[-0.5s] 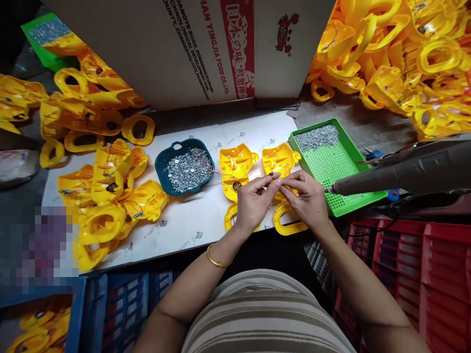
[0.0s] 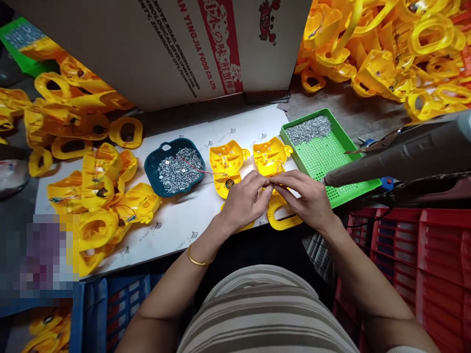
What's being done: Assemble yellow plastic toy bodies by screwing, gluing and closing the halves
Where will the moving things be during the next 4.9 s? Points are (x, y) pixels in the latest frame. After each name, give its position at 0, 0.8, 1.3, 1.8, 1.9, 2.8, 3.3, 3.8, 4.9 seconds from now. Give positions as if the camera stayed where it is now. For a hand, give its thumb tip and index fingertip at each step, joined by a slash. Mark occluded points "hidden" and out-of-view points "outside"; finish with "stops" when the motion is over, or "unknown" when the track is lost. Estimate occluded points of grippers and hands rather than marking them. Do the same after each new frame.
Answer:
yellow toy body half with wires: (271, 161) (272, 165) (272, 165) (272, 165) (272, 165) (276, 172) (272, 171) stops
yellow oval plastic ring: (284, 212) (290, 214) (284, 215) (281, 215) (279, 215) (280, 223) (277, 225) stops
small black wired component: (229, 183) (229, 183) (229, 183) (229, 183) (229, 183) (229, 183) (229, 183) hidden (236, 189)
left hand: (270, 187)/(270, 191) (290, 233)/(290, 216) (281, 226)/(284, 220) (279, 227)/(283, 220) (279, 227)/(282, 221) (272, 209)/(273, 201) (219, 197)/(217, 193) (224, 189)/(227, 185) (229, 196)/(227, 200)
right hand: (279, 188)/(267, 181) (287, 190)/(281, 189) (280, 192)/(277, 193) (279, 204)/(273, 194) (278, 209)/(273, 195) (289, 191)/(278, 180) unknown

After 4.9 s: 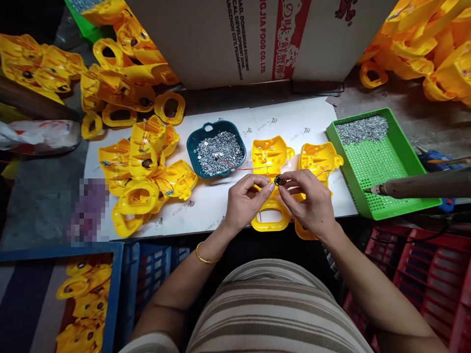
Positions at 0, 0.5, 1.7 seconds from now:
small black wired component: (277, 180) (273, 185) (268, 189)
left hand: (273, 186)/(269, 190) (262, 191)/(251, 169) (267, 195)/(261, 168)
right hand: (282, 188)/(280, 182) (275, 188)/(274, 182) (274, 192)/(273, 189)

